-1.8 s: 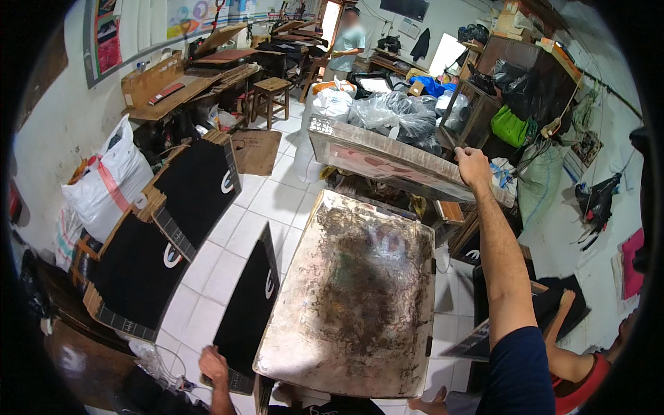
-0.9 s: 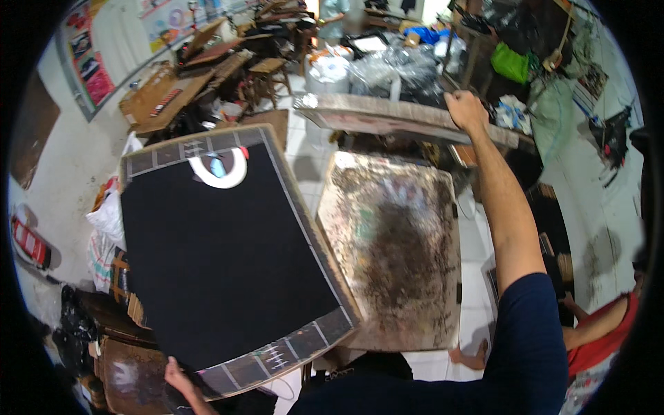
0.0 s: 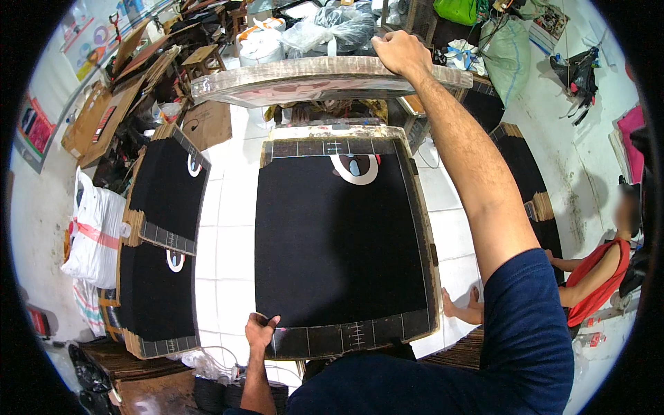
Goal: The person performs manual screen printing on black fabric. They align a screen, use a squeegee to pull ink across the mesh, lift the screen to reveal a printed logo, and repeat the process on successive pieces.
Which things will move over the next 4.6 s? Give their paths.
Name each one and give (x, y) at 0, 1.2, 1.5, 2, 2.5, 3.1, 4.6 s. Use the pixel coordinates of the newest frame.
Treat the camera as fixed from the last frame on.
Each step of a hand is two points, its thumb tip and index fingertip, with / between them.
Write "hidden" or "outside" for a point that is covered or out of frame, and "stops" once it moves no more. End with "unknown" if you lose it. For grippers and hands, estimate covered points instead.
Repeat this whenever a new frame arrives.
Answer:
wooden screen printing frame: (330, 83) (348, 146) (334, 185) (334, 194) (333, 194) (332, 196) (334, 188)
wooden squeegee: hidden (402, 100) (402, 100) (362, 118) (366, 117) (363, 113) (360, 117)
board with black fabric: (344, 244) (359, 249) stops
left hand: (278, 317)/(262, 320) (235, 203)/(251, 191) (265, 244)/(277, 251) (320, 263)/(311, 242) (321, 264)/(312, 245) (322, 265)/(313, 247) (323, 257)/(316, 241)
right hand: (375, 41)/(384, 43) (373, 132)/(378, 131) (364, 198)/(371, 181) (352, 140)/(351, 128) (352, 146)/(356, 139) (353, 143)/(355, 136) (352, 135)/(349, 119)

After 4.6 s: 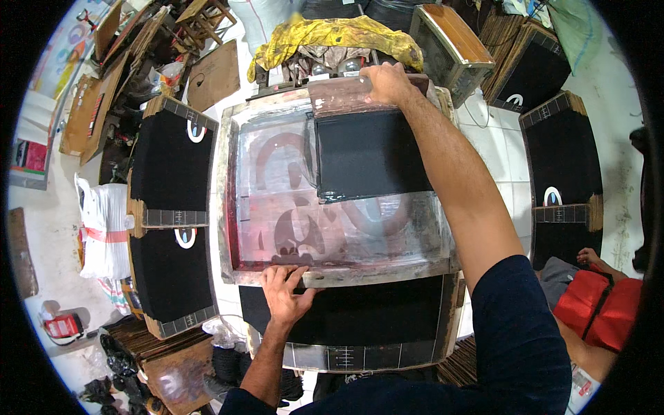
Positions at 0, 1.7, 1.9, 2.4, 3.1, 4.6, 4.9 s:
wooden screen printing frame: (337, 187) (283, 41) (284, 28) (272, 28) (271, 28) (276, 20) (262, 16)
board with black fabric: hidden hidden (292, 288) (227, 295) (163, 278) (346, 249) (345, 245)
left hand: (315, 286)/(306, 268) (307, 341)/(304, 343) (308, 337)/(302, 339) (216, 336)/(218, 334) (176, 383)/(184, 386) (268, 323)/(249, 317) (271, 319)/(245, 312)
right hand: (368, 100)/(363, 76) outside outside outside outside outside outside

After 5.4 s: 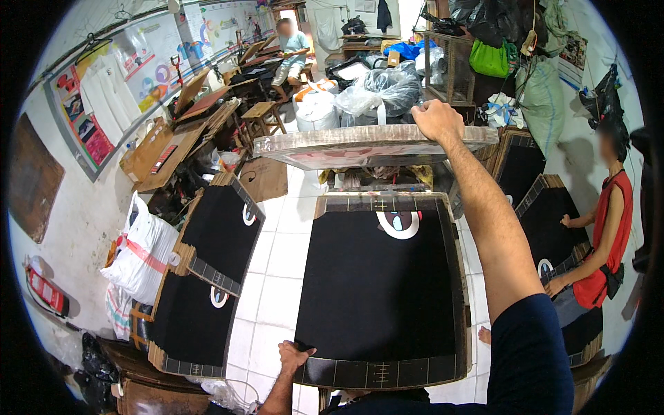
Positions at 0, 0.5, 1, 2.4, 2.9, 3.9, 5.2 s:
wooden screen printing frame: (371, 147) (379, 214) (378, 250) (376, 256) (377, 252) (378, 251) (377, 170)
wooden squeegee: hidden (413, 174) (413, 174) (401, 191) (410, 235) (401, 202) (392, 151)
board with black fabric: (382, 287) (393, 301) stops
left hand: (316, 350)/(291, 345) (284, 249)/(304, 242) (353, 315)/(337, 302) (361, 320)/(354, 301) (362, 317)/(356, 297) (361, 313)/(354, 298) (288, 355)/(287, 359)
right hand: (415, 109)/(424, 114) (421, 200)/(426, 204) (407, 217)/(413, 196) (400, 208)/(400, 201) (411, 256)/(407, 247) (400, 212)/(398, 197) (420, 130)/(431, 139)

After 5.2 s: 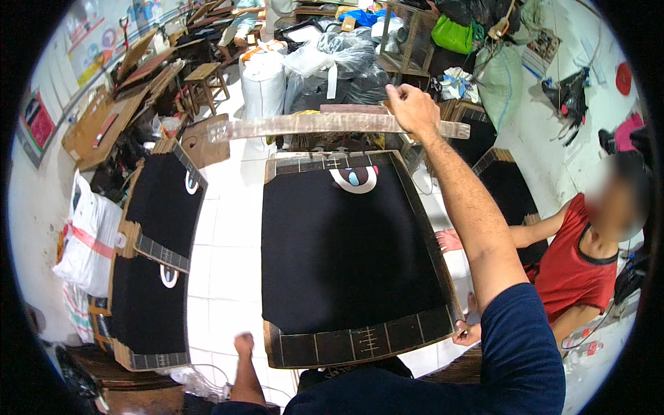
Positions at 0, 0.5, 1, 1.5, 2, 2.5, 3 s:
wooden screen printing frame: (337, 127) (338, 110) (337, 107) (330, 101) (333, 110) (339, 115) (336, 108)
board with black fabric: hidden hidden (280, 325) (192, 292) (151, 280) (321, 269) (340, 264)
left hand: (250, 331)/(249, 336) (300, 356)/(296, 354) (291, 361)/(287, 365) (165, 353)/(163, 357) (121, 400)/(129, 404) (260, 337)/(246, 340) (276, 330)/(254, 332)
right hand: (388, 89)/(397, 99) (396, 73)/(407, 86) (396, 70)/(404, 83) (391, 66)/(400, 75) (388, 69)/(396, 75) (388, 76)/(397, 80) (386, 68)/(394, 68)

